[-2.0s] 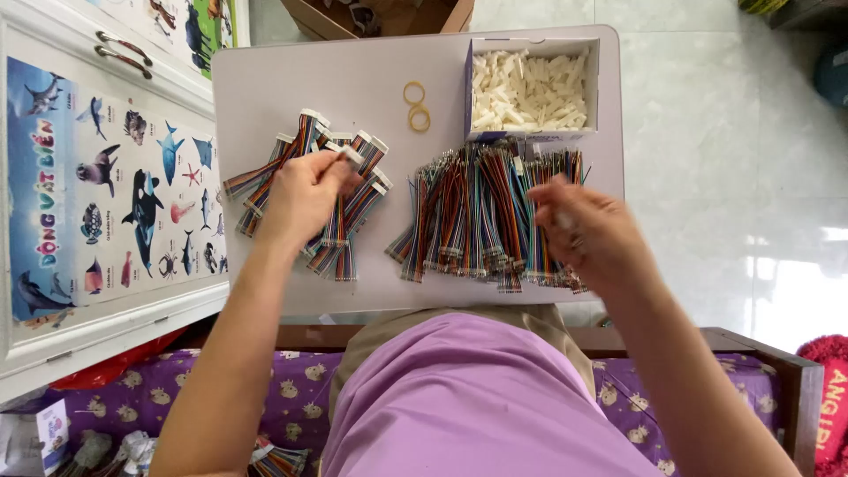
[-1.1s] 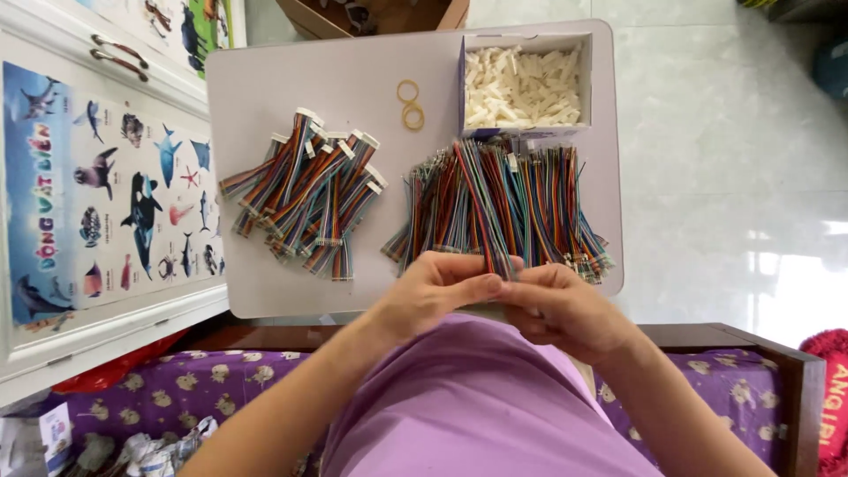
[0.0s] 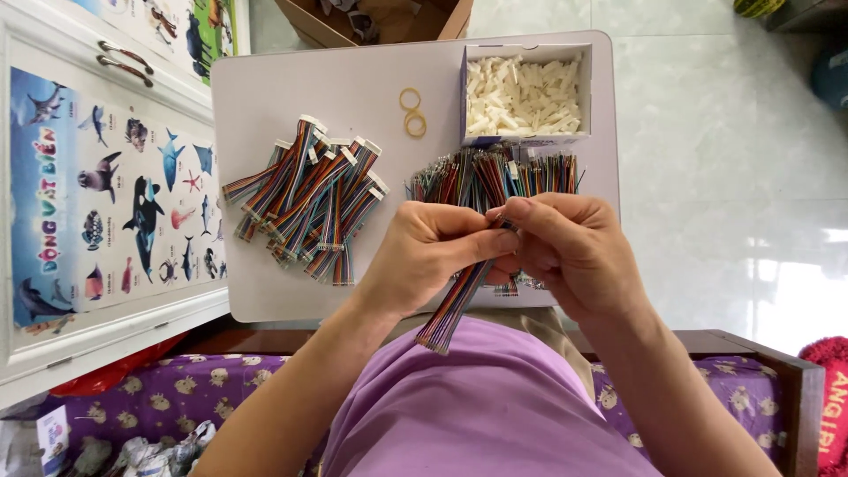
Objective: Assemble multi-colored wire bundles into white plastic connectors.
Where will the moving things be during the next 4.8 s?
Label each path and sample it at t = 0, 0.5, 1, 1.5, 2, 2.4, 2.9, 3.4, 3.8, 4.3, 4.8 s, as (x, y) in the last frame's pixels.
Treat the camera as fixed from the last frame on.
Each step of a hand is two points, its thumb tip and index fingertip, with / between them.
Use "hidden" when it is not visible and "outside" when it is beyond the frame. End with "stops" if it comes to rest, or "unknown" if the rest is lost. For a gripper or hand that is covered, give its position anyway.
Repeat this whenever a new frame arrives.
multi-colored wire bundle: (464, 289) (448, 269) (435, 296) (430, 297) (418, 296) (418, 295) (415, 294) (416, 298) (412, 299) (410, 295) (424, 279)
white plastic connector: hidden hidden hidden (488, 256) (500, 269) (493, 262) (489, 258) (489, 269) (488, 271) (486, 266) (489, 251)
handful of white plastic connectors: hidden (531, 250) (532, 286) (543, 298) (551, 289) (553, 289) (536, 254) (531, 259) (529, 258) (532, 259) (538, 251)
left hand: (500, 236)/(512, 239) (480, 219)/(494, 223) (477, 260)/(489, 265) (483, 273)/(492, 279) (479, 275)/(478, 289) (480, 273)/(478, 284) (481, 270)/(477, 277) (478, 278)/(478, 287) (474, 283)/(470, 294) (474, 266)/(477, 286) (471, 265)/(475, 280)
right hand: (523, 199)/(497, 213) (536, 190)/(492, 192) (502, 246)/(487, 239) (503, 266)/(486, 259) (516, 263)/(499, 254) (509, 259)/(492, 252) (497, 258)/(490, 251) (501, 269)/(490, 261) (499, 270)/(489, 262) (495, 271)/(488, 264) (499, 258)/(493, 250)

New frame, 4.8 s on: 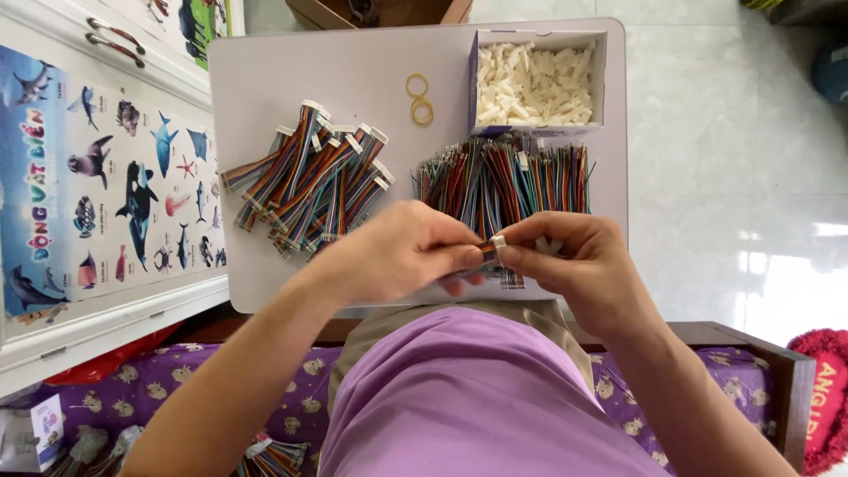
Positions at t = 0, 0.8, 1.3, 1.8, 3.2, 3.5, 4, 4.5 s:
multi-colored wire bundle: (431, 272) (438, 238) (436, 242) (439, 245) (349, 209) (347, 206) (343, 200) (343, 200)
multi-colored wire bundle: hidden hidden hidden hidden hidden hidden (539, 210) (524, 187)
white plastic connector: (498, 245) (511, 225) (511, 228) (510, 228) (366, 159) (356, 147) stops
handful of white plastic connectors: (547, 246) (560, 267) (562, 267) (558, 265) hidden hidden hidden hidden
left hand: (480, 259)/(483, 274) (489, 248)/(464, 225) (475, 247)/(459, 247) (482, 252)/(466, 250) (363, 174)/(373, 176) (421, 197)/(409, 167) (522, 238)/(536, 249) (516, 228)/(518, 228)
right hand: (507, 252)/(500, 244) (518, 224)/(510, 221) (520, 226)/(512, 221) (517, 228)/(509, 220) (568, 190)/(558, 202) (535, 273)/(571, 252) (575, 236)/(570, 260) (524, 256)/(516, 272)

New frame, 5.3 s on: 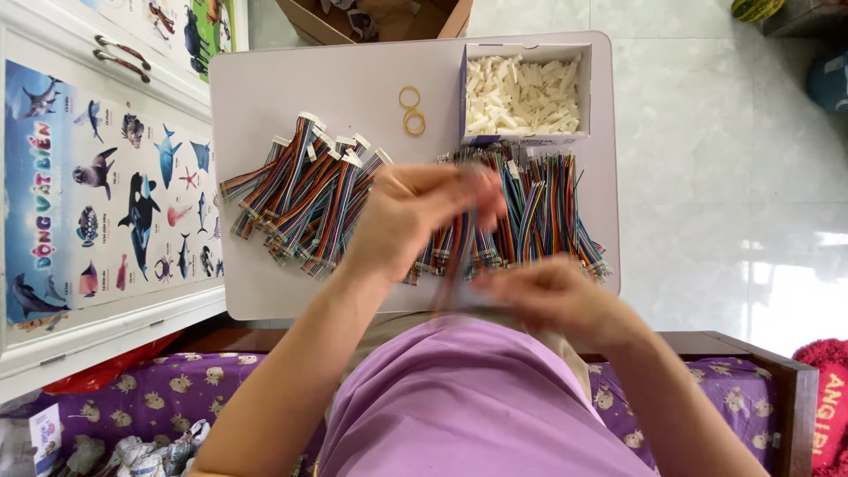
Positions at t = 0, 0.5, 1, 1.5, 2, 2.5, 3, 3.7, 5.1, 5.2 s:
multi-colored wire bundle: (457, 245) (456, 298) (436, 278) (437, 290) (441, 293) (437, 297) (435, 294) (427, 286) (447, 258) (447, 257)
white plastic connector: hidden hidden hidden hidden (507, 257) (495, 255) (506, 265) (502, 259) (492, 245) (493, 243)
handful of white plastic connectors: hidden hidden (531, 257) (531, 271) (531, 284) (548, 290) (559, 285) hidden hidden hidden
left hand: (484, 186)/(495, 187) (506, 238)/(516, 245) (482, 225)/(495, 234) (483, 239)/(493, 250) (477, 259)/(490, 271) (487, 272)/(495, 283) (485, 273)/(482, 289) (485, 267)/(482, 278) (482, 257)/(478, 269) (483, 254)/(480, 274)
right hand: (497, 291)/(478, 289) (513, 216)/(501, 218) (525, 214)/(490, 211) (506, 223)/(485, 229) (503, 254)/(478, 231) (515, 263)/(496, 252) (522, 261)/(504, 250) (516, 258)/(502, 251) (498, 248)/(490, 244) (502, 244)/(491, 242)

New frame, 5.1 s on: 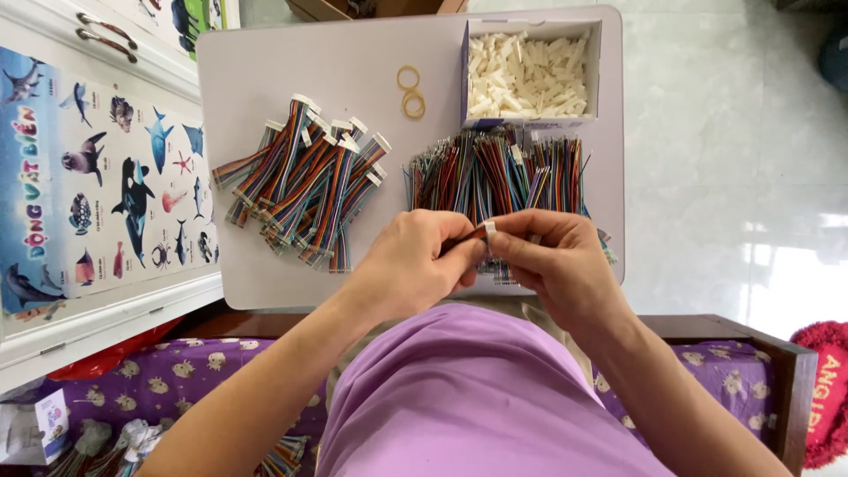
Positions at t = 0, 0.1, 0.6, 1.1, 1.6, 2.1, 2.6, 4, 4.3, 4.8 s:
multi-colored wire bundle: (444, 248) (443, 247) (391, 250) (357, 226) (321, 201) stops
multi-colored wire bundle: hidden hidden hidden hidden (507, 179) (482, 185) (457, 200) (461, 293) (462, 299) (445, 292)
white plastic connector: (490, 235) (491, 233) (488, 226) (419, 190) (348, 152) stops
handful of white plastic connectors: hidden hidden (538, 270) (546, 283) (554, 296) hidden hidden hidden hidden (534, 240)
left hand: (480, 247)/(476, 259) (481, 244)/(479, 264) (475, 250)/(473, 235) (391, 182)/(378, 166) (508, 233)/(518, 229) (503, 222)/(517, 220) (438, 137)/(460, 142) (508, 226)/(518, 232) (508, 226)/(522, 237) (492, 245)/(507, 249)
right hand: (497, 237)/(488, 233) (501, 233)/(490, 231) (500, 224)/(488, 222) (516, 283)/(543, 294) (549, 243)/(532, 283) (511, 264)/(511, 286) (500, 279)/(485, 284) (529, 197)/(502, 199) (521, 201)/(504, 203) (537, 207)/(514, 178)

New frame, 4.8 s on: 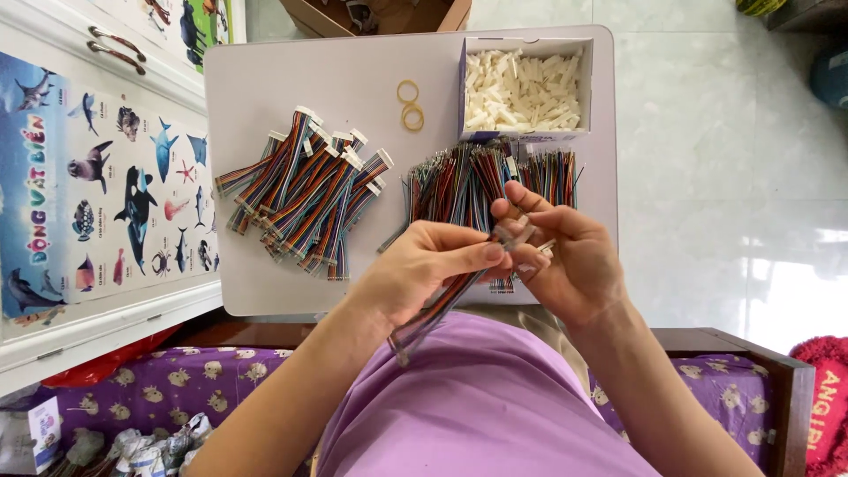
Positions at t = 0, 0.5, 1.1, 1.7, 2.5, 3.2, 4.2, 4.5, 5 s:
multi-colored wire bundle: (445, 297) (427, 295) (424, 305) (419, 292) (416, 289) (404, 311) (433, 260) (440, 249) (438, 248)
white plastic connector: hidden (512, 228) (491, 264) (502, 266) (496, 250) (483, 265) (486, 251) (487, 241) (484, 237)
left hand: (492, 251)/(506, 256) (480, 254)/(491, 259) (489, 282)/(497, 288) (484, 273)/(481, 290) (488, 266)/(484, 275) (478, 269)/(478, 281) (471, 265)/(466, 266) (474, 251)/(464, 262) (472, 251)/(458, 266)
right hand: (536, 215)/(514, 186) (517, 224)/(508, 208) (510, 266)/(493, 258) (520, 260)/(501, 250) (506, 247)/(497, 243) (491, 267)/(485, 261) (493, 255)/(489, 245) (490, 244)/(484, 236) (490, 240)/(483, 236)

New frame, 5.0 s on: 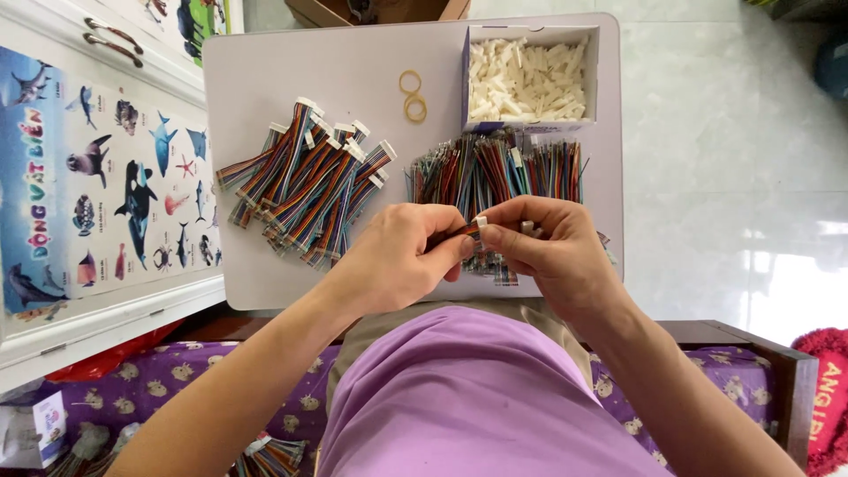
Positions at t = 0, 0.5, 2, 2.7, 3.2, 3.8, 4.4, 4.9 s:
multi-colored wire bundle: (435, 240) (435, 234) (327, 204) stops
multi-colored wire bundle: hidden hidden (524, 201) (494, 182) (475, 209) (472, 278) (471, 277) (469, 268)
white plastic connector: (481, 228) (481, 218) (340, 155) stops
left hand: (470, 243)/(456, 258) (464, 243)/(456, 257) (520, 228)/(544, 221) (506, 184)/(519, 195) (467, 143)/(489, 144) (512, 227)/(524, 228) (510, 233)/(519, 236) (505, 224)/(516, 230)
right hand: (488, 232)/(481, 228) (489, 219)/(483, 217) (541, 251)/(510, 259) (505, 273)/(487, 279) (487, 291)/(467, 295) (554, 175)/(506, 205) (554, 186)/(547, 232) (540, 190)/(517, 208)

